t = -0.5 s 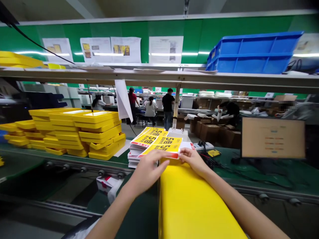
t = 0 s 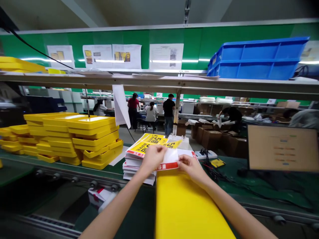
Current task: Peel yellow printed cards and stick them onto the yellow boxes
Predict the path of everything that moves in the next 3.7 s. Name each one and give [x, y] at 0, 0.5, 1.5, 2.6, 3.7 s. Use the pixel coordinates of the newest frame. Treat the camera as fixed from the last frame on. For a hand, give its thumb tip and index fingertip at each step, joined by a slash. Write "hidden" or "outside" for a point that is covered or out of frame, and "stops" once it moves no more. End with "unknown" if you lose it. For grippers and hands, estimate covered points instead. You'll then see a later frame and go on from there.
yellow printed sticker: [160, 143] [69, 112] [202, 198] [197, 208] [196, 206]
yellow printed sticker: [173, 143] [143, 135] [144, 146] stops
white backing sheet with red strip: [169, 155] [149, 147] [152, 153] stops
left hand: [166, 148]/[165, 152] [39, 105]/[37, 102] [177, 197]/[173, 199] [172, 209]/[170, 217] [172, 208]/[169, 215]
right hand: [177, 162]/[178, 162] [167, 145]/[169, 146] [226, 192]/[216, 189] [211, 193]/[206, 193] [209, 193]/[204, 193]

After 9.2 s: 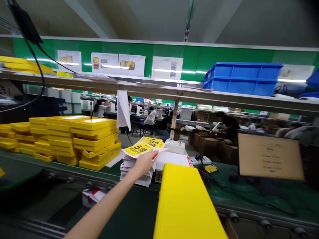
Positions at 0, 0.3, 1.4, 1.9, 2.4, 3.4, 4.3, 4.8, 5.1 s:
yellow printed sticker: [140, 149] [172, 175] [190, 173] [162, 143] [140, 120] [182, 171] [177, 173] stops
white backing sheet with red strip: [147, 151] [195, 185] [225, 182] [190, 155] [179, 159] hidden [166, 154] stops
left hand: [152, 160]/[159, 151] [222, 195]/[215, 174] [194, 183]/[196, 194] unknown

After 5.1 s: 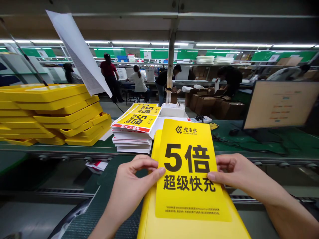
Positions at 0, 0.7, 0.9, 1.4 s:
right hand: [207, 177]/[199, 170] [208, 177]/[197, 166] [207, 176]/[197, 166] [222, 141]/[224, 122]

